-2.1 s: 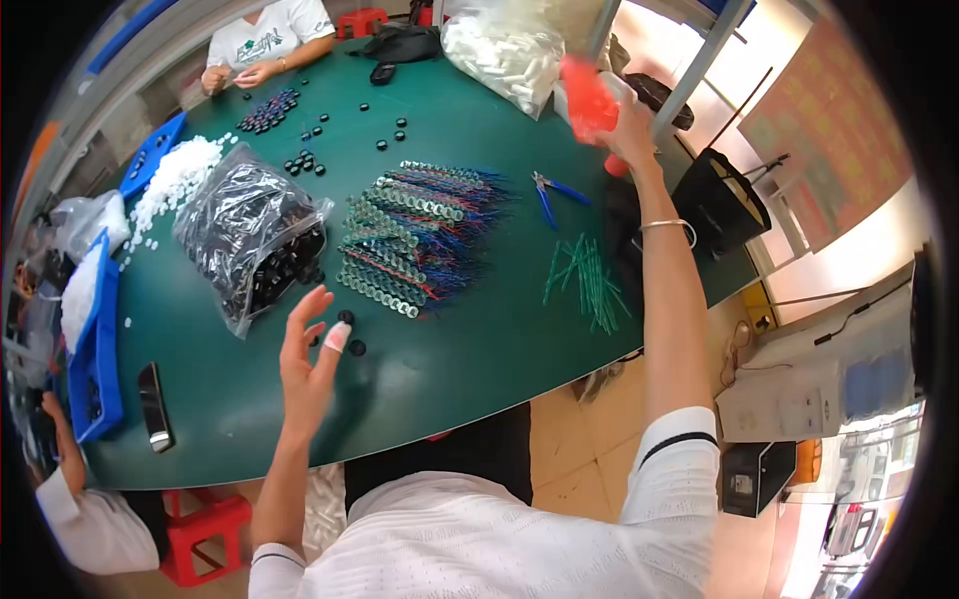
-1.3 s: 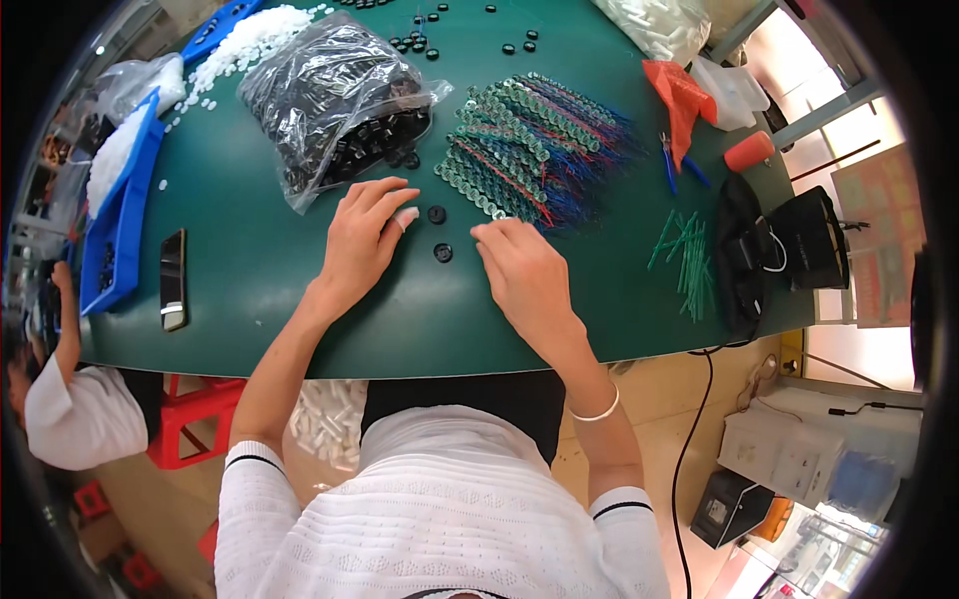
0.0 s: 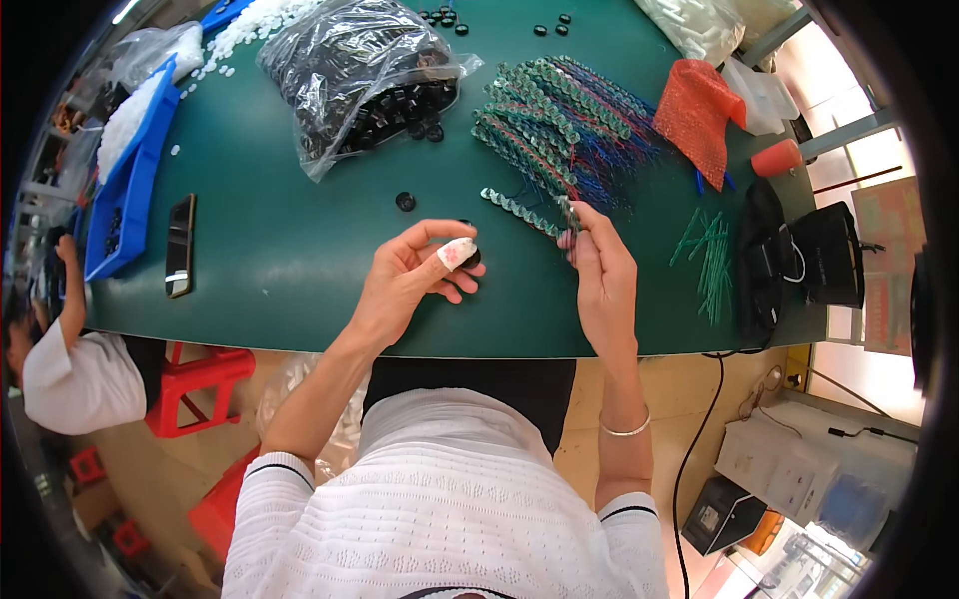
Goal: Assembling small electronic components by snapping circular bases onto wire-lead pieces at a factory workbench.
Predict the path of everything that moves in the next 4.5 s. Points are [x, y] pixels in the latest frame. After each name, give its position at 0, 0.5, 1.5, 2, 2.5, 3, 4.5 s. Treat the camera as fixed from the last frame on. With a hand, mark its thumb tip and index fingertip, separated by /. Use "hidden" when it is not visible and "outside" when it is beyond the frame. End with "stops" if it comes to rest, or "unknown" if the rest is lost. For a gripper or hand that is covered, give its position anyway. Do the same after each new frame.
black round base: [470, 256] [481, 263] [483, 288] [479, 297] [385, 259] [295, 187] [295, 187]
black round base: [463, 225] [463, 225] [463, 225] [463, 225] [463, 225] [462, 233] [470, 296]
strip of wired green circuit boards: [569, 219] [630, 204] [514, 304] [512, 303] [488, 294] [516, 272] [491, 299]
strip of wired green circuit boards: [520, 213] [524, 249] stops
left hand: [459, 250]/[475, 243] [463, 257]/[477, 242] [465, 281]/[483, 270] [463, 301]/[476, 281] [383, 260]/[384, 246] [463, 247]/[460, 210] [468, 315]/[479, 282]
right hand: [582, 236]/[572, 213] [632, 213]/[620, 193] [522, 310]/[518, 296] [509, 308]/[509, 296] [490, 305]/[497, 298] [523, 278]/[526, 264] [495, 307]/[501, 295]

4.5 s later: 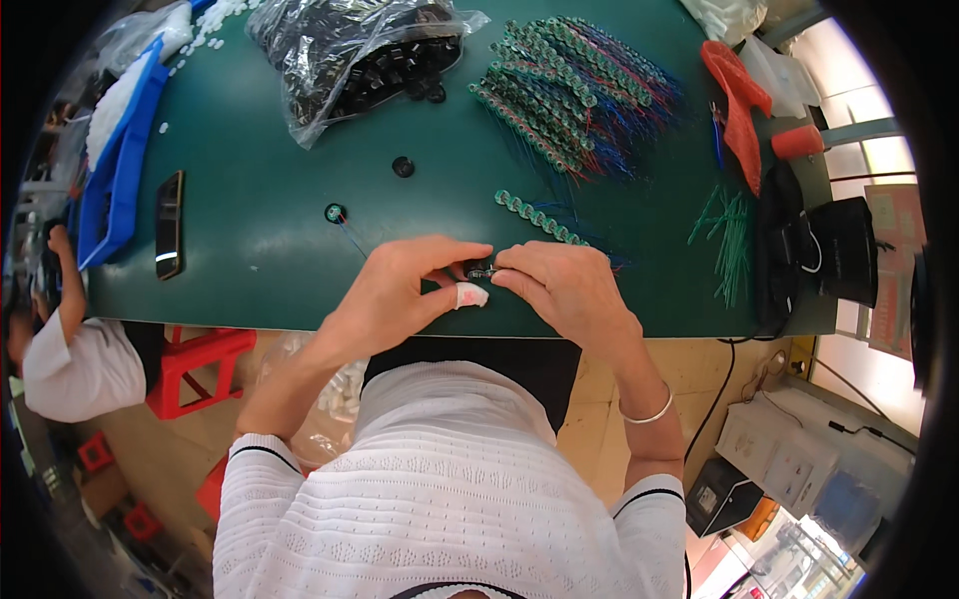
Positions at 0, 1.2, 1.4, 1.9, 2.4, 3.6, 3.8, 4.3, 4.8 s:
black round base: [475, 270] [383, 212] [372, 205] stops
black round base: [403, 166] [403, 166] [480, 244] [490, 244] [492, 245] [489, 243] [490, 249] [483, 262] [473, 258]
strip of wired green circuit boards: [498, 271] [528, 239] [546, 236] [538, 268] [525, 278] [526, 262] [527, 262] [516, 261] [510, 272]
left hand: [472, 289]/[485, 253] [440, 184]/[443, 151] [483, 250]/[487, 204] [481, 225]/[499, 226] [475, 243]/[496, 226] [465, 254]/[477, 230] [469, 265]/[476, 232] [476, 285]/[480, 246] [469, 282]/[470, 243]
right hand: [503, 280]/[509, 268] [529, 251]/[534, 235] [539, 245]/[544, 231] [534, 281]/[536, 260] [519, 288]/[529, 278] [516, 272]/[526, 259] [517, 272]/[523, 260] [508, 271]/[514, 262] [490, 272]/[501, 269]

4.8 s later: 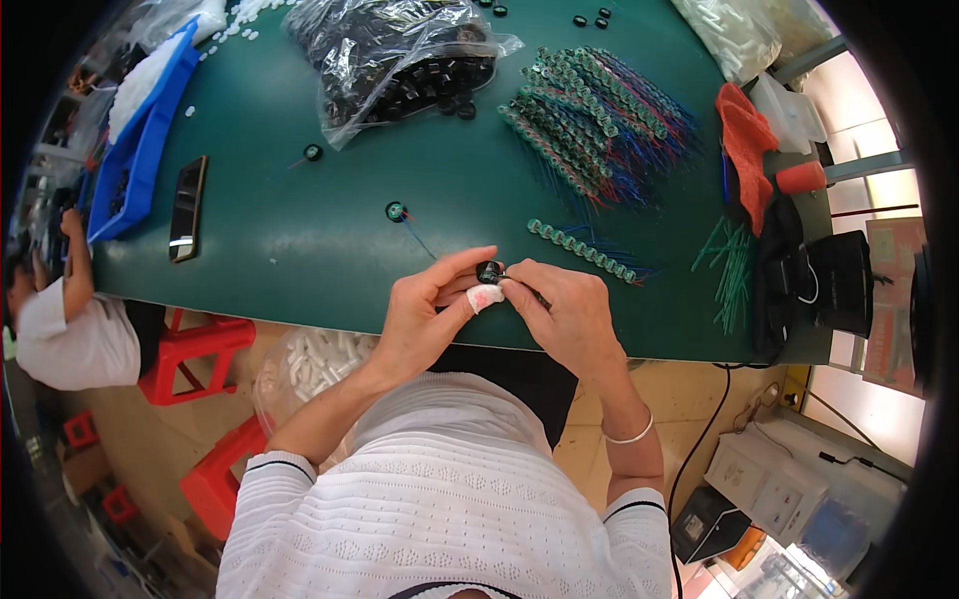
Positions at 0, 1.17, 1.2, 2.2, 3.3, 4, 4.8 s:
black round base: [489, 271] [397, 207] stops
black round base: hidden hidden hidden hidden hidden [343, 230] [366, 254]
strip of wired green circuit boards: [524, 286] hidden hidden hidden hidden [378, 220] [393, 262]
left hand: [485, 293]/[488, 256] [411, 127]/[407, 123] [416, 125]/[412, 122] [354, 240]/[377, 219] [328, 206]/[346, 192] [323, 218]/[347, 204] [342, 251]/[359, 234]
right hand: [506, 285]/[516, 283] [506, 246]/[528, 249] [509, 247]/[530, 250] [404, 234]/[407, 234] [359, 213]/[367, 208] [365, 227]/[369, 225] [381, 266]/[384, 258]

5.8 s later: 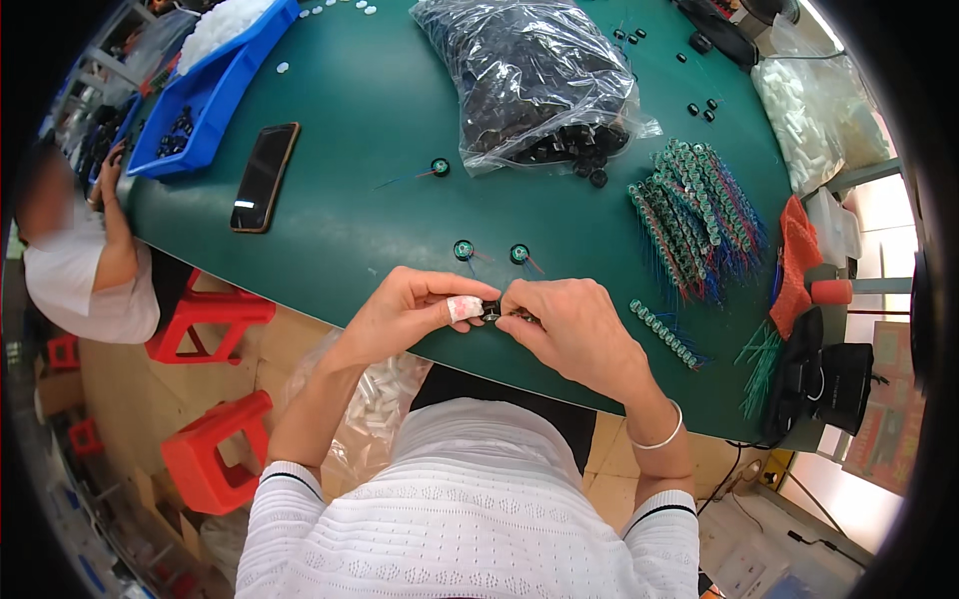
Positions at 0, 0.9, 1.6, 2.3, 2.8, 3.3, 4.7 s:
black round base: [490, 310] hidden hidden [493, 300] [494, 301] [494, 301] [415, 270]
strip of wired green circuit boards: [517, 314] [540, 298] [550, 316] [536, 322] [538, 322] [538, 323] [607, 284]
left hand: [473, 307]/[491, 292] [500, 302]/[502, 272] [498, 317]/[508, 283] [480, 315]/[491, 280] [482, 318]/[490, 283] [482, 317]/[489, 285] [416, 272]/[421, 257]
right hand: [508, 323]/[520, 315] [525, 298]/[524, 287] [525, 312]/[533, 309] [511, 315]/[518, 309] [514, 316]/[520, 311] [511, 314]/[520, 310] [612, 284]/[590, 267]

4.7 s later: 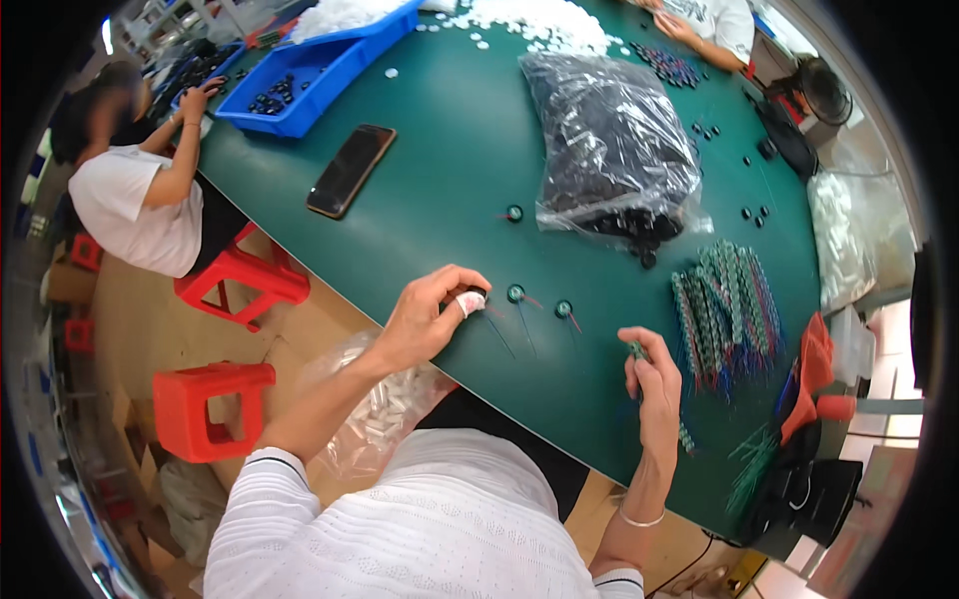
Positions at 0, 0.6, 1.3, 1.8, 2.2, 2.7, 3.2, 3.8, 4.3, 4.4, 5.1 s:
black round base: [475, 295] [480, 264] [492, 269] stops
strip of wired green circuit boards: [637, 355] [641, 327] [625, 344] [665, 337] [690, 348] [687, 342] [689, 345] [687, 351] [690, 355] [697, 342] [686, 343]
left hand: [474, 297]/[482, 286] [487, 256]/[488, 239] [471, 214]/[459, 167] [609, 249]/[618, 237] [649, 276]/[650, 265] [634, 286]/[635, 278] [849, 193]/[857, 141] [602, 271]/[607, 272] [695, 358]/[722, 326] [654, 342]/[678, 315] [235, 178]/[227, 164]
right hand: [641, 356]/[626, 336] [644, 339]/[638, 321] [628, 345]/[624, 339] [668, 340]/[665, 330] [699, 343]/[698, 332] [688, 345]/[690, 331] [692, 350]/[695, 336] [695, 347]/[694, 334] [704, 339]/[703, 326] [705, 340]/[704, 329] [693, 342]/[690, 330]

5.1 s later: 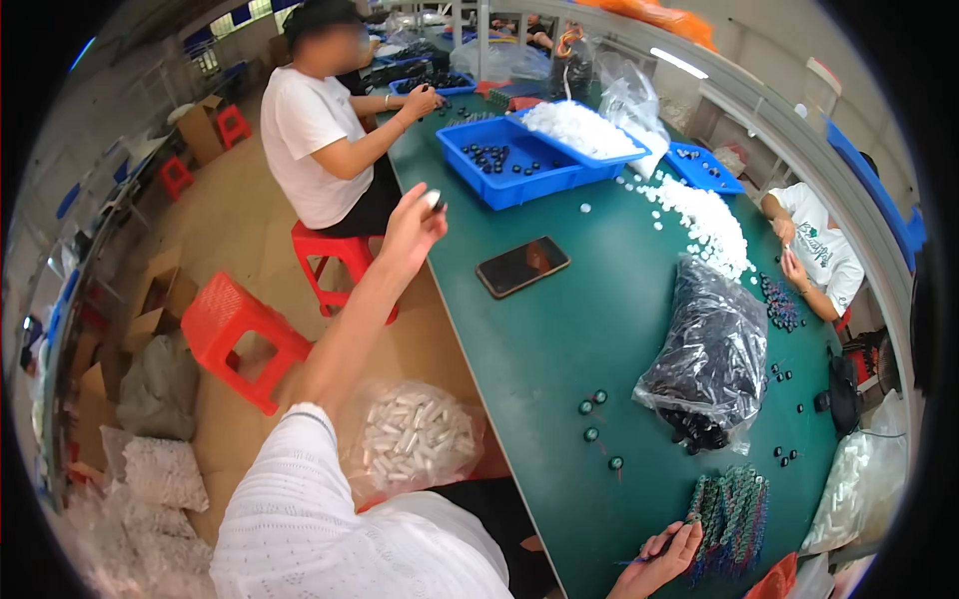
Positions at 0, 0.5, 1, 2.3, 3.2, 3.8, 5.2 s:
black round base: [437, 205] [586, 421] [589, 421] [590, 421] [591, 422] hidden [587, 444]
strip of wired green circuit boards: [683, 529] [688, 528] [677, 521] [667, 521] [666, 521] [664, 522] [618, 515]
left hand: [446, 206]/[439, 188] [582, 420]/[598, 417] [583, 423]/[597, 416] [581, 419]/[595, 418] [582, 421]/[595, 419] [578, 417]/[591, 419] [576, 438]/[596, 433]
right hand: [689, 530]/[691, 520] [694, 529]/[700, 520] [678, 524]/[684, 516] [668, 525]/[673, 517] [667, 523]/[673, 517] [665, 522]/[669, 518] [609, 516]/[622, 511]

